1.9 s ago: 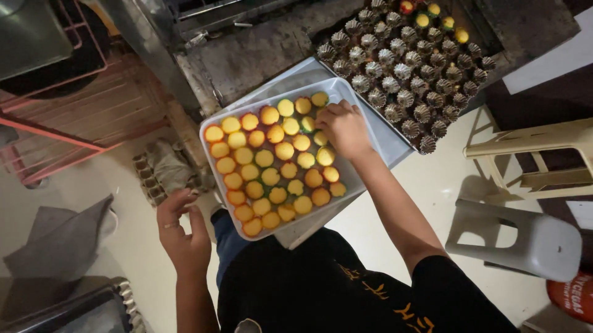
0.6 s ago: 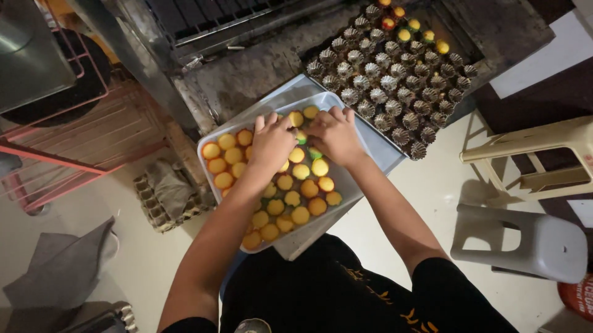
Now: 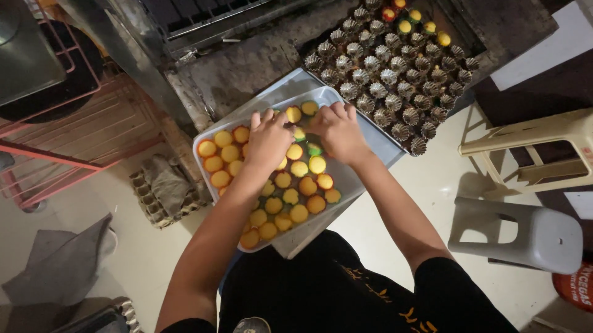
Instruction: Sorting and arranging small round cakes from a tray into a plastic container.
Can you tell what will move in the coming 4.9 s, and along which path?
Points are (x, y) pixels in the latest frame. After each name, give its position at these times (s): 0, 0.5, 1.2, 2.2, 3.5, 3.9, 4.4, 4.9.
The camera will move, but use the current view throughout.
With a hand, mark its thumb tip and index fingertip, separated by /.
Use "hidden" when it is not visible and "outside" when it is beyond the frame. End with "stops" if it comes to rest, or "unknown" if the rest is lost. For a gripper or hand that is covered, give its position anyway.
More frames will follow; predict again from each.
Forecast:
small yellow cake: (444, 39) (444, 39) (444, 39) (444, 39) (444, 39) (444, 39) (444, 39) (435, 28)
left hand: (291, 137)/(290, 130) (300, 135)/(298, 123) (309, 133)/(308, 128) (313, 127)/(319, 123) (245, 176)/(251, 158) (231, 187)/(235, 170) (225, 192)/(219, 176) (202, 213)/(186, 209)
right hand: (315, 139)/(307, 131) (325, 132)/(325, 123) (329, 128)/(331, 123) (333, 149)/(335, 132) (423, 138)/(433, 127) (432, 98)/(440, 85) (442, 48)/(451, 36) (419, 38)/(438, 15)

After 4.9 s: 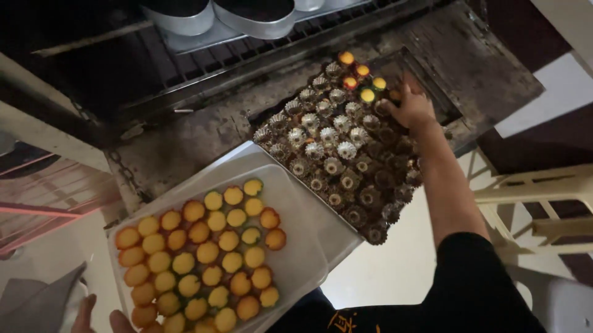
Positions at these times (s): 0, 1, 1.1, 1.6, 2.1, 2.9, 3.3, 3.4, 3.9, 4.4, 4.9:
clear plastic container of cakes: (215, 257) (215, 257) (218, 256) (212, 259) (202, 265) (205, 265) (209, 265) (216, 267) (230, 262) stops
small yellow cake: (396, 95) (356, 152) (327, 206) (284, 263) (285, 286) (284, 286) (300, 283) stops
left hand: (115, 296)/(100, 290) (141, 289)/(95, 284) (148, 280)/(99, 277) (146, 294)/(121, 274) (148, 304)/(115, 277) (151, 299)/(120, 280) (152, 295)/(117, 278) (150, 295)/(116, 278) outside outside outside
right hand: (384, 102)/(404, 80) (355, 158)/(357, 147) (328, 212)/(338, 188) (282, 271)/(294, 248) (284, 285)/(295, 251) (285, 285)/(294, 270) (293, 275)/(304, 262) (318, 233)/(326, 226) (379, 79)/(408, 86) (382, 89)/(404, 71) (386, 89)/(402, 72)

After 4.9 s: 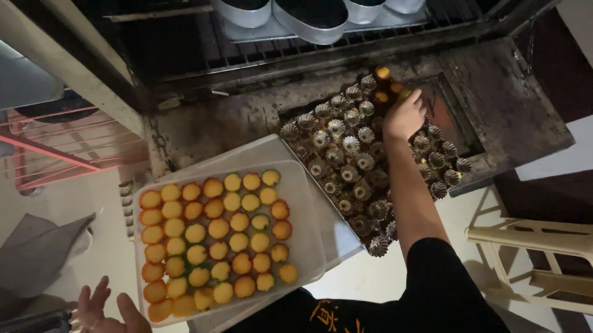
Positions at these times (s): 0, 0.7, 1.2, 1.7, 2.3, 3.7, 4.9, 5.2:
small yellow cake in green liner: hidden hidden (376, 90) (286, 193) (292, 169) (306, 170) stops
small yellow cake in green liner: hidden hidden hidden (297, 208) hidden (298, 181) (317, 190) (317, 190)
left hand: (122, 296)/(85, 296) (115, 301)/(85, 300) (111, 294)/(79, 286) (103, 266)/(88, 250) (98, 252)/(91, 239) (107, 257)/(112, 247) (125, 277)/(122, 268) (236, 216)/(235, 201)
right hand: (402, 103)/(421, 90) (393, 94)/(413, 86) (376, 95)/(386, 85) (289, 201)/(296, 184) (298, 173)/(298, 168) (293, 207)/(294, 190) (385, 88)/(397, 84) (394, 91)/(399, 90)

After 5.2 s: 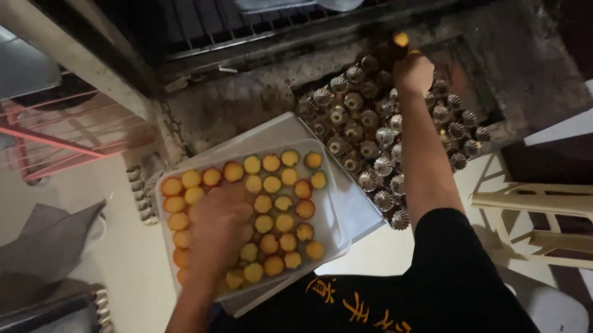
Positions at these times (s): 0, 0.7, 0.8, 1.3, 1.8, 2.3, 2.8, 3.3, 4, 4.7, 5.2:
clear plastic container of cakes: (250, 220) (250, 220) (250, 220) (250, 220) (250, 220) (250, 220) (250, 220) (250, 220) (250, 220) (254, 195) (256, 197)
small cake in red liner: hidden hidden hidden (418, 62) (326, 195) (321, 175) stops
small cake in red liner: (400, 39) (400, 39) (400, 39) (400, 39) (400, 39) (400, 39) hidden hidden (324, 204) (325, 230) (325, 230)
left hand: (234, 204)/(233, 188) (328, 179)/(317, 147) (323, 173)/(318, 146) (333, 224)/(323, 182) (313, 237)/(302, 191) (154, 229)/(122, 191) (95, 266)/(61, 253) (102, 256)/(74, 242) (133, 199)/(117, 176) (165, 222)/(147, 194) (160, 227)/(143, 205)
right hand: (403, 59)/(408, 58) (406, 62)/(413, 58) (409, 69)/(412, 65) (408, 57)/(409, 56) (327, 210)/(329, 204) (362, 166)/(354, 160) (390, 22)/(424, 9) (358, 20)/(375, 8) (319, 209)/(335, 197) (363, 228)/(373, 223) (405, 194)/(412, 209)

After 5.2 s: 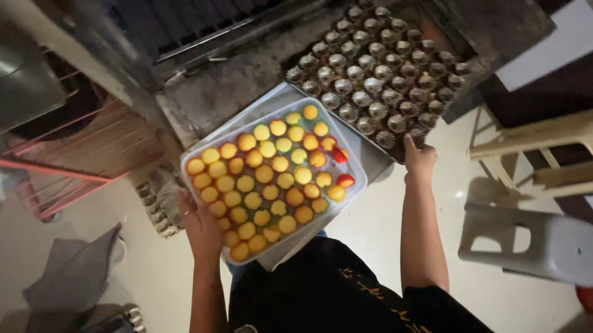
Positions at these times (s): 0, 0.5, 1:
clear plastic container of cakes: (273, 180) (283, 180) (243, 202)
baking tray of fluted metal molds: (380, 79) (384, 82) (345, 131)
left hand: (201, 202)/(180, 189) (205, 202)/(198, 189) (174, 195)/(186, 170)
right hand: (406, 137)/(417, 150) (429, 140)/(425, 138) (408, 220)/(409, 196)

